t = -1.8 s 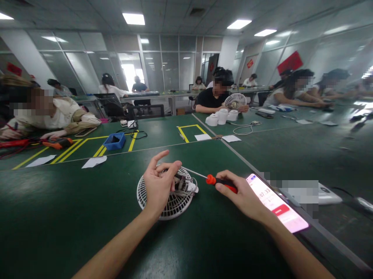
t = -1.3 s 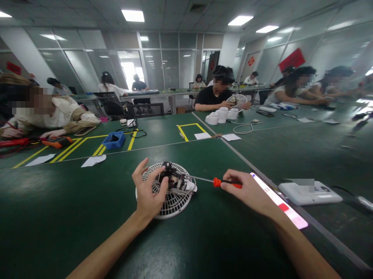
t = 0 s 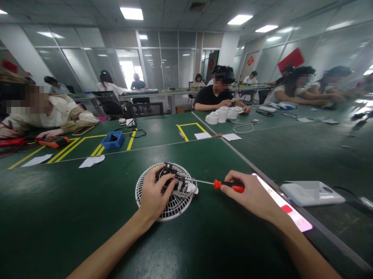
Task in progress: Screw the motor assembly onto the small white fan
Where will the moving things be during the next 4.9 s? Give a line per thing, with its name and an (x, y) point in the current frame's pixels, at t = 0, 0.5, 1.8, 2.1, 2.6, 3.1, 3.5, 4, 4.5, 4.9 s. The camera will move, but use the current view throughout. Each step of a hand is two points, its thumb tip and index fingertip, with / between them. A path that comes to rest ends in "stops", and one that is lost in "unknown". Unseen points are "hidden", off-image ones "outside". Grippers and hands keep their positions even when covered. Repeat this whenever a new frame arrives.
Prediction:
red and black screwdriver: (217, 184) (218, 184) (217, 187) (216, 187) (215, 186) (214, 183) (214, 184) (213, 181) stops
right hand: (221, 185)/(225, 188) (221, 185)/(225, 188) (219, 186)/(225, 193) (219, 187)/(224, 194) (222, 194)/(220, 184) (221, 185)/(215, 175) (225, 186)/(221, 174) (223, 176)/(227, 168) (232, 173)/(232, 163) (229, 170)/(234, 166)

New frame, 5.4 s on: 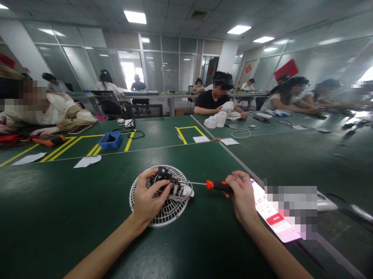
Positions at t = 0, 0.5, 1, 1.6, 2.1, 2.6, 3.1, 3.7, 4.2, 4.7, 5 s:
right hand: (225, 177)/(233, 174) (230, 185)/(232, 169) (226, 177)/(226, 173) (226, 180)/(229, 171) (224, 175)/(228, 171) (224, 177)/(230, 170) (224, 178)/(231, 170) (225, 176)/(232, 170) (225, 178)/(230, 170) (226, 173)/(225, 184) (226, 178)/(226, 178)

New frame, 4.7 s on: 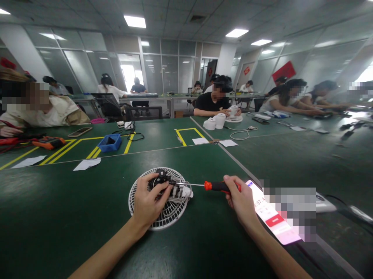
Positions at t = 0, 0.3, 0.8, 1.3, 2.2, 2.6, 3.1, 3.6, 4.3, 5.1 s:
left hand: (167, 186)/(167, 183) (166, 187)/(167, 183) (168, 187)/(168, 184) (167, 187)/(161, 182) (167, 179)/(171, 164) (166, 180)/(169, 172) (164, 182)/(167, 172) (163, 183)/(164, 173) stops

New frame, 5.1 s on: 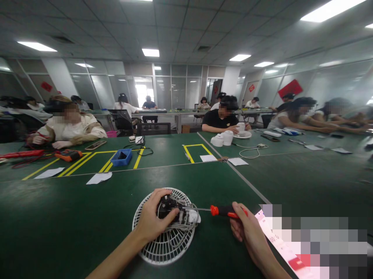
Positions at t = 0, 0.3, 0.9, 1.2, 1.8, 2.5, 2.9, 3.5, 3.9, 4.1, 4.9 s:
right hand: (232, 200)/(233, 215) (231, 200)/(233, 214) (230, 201)/(232, 214) (230, 202)/(231, 214) (231, 204)/(232, 206) (234, 220)/(239, 209) (231, 220)/(233, 192) (237, 201)/(230, 202) (237, 215)/(235, 207) (238, 222)/(236, 208) (234, 201)/(228, 198)

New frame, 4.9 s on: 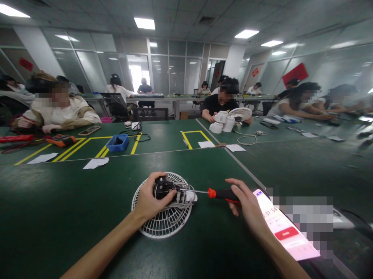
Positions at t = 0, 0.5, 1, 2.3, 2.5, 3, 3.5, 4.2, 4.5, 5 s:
right hand: (232, 183)/(226, 181) (232, 195)/(233, 179) (232, 199)/(233, 178) (235, 191)/(234, 178) (235, 184)/(230, 181) (233, 191)/(233, 179) (234, 188)/(234, 180) (238, 186)/(231, 183) (236, 185)/(229, 185) (237, 181)/(230, 187)

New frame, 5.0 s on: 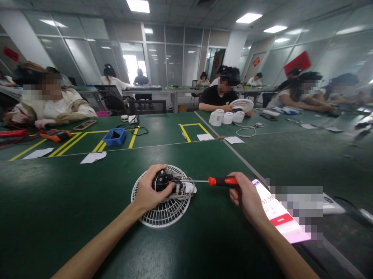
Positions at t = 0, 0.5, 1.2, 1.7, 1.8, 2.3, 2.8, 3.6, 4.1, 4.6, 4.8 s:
right hand: (235, 171)/(228, 177) (239, 171)/(229, 177) (236, 172)/(229, 177) (238, 172)/(229, 177) (236, 174)/(231, 176) (234, 172)/(228, 176) (236, 181)/(232, 173) (233, 179)/(230, 176) (233, 177)/(230, 174) (235, 190)/(232, 177) (234, 188)/(230, 176)

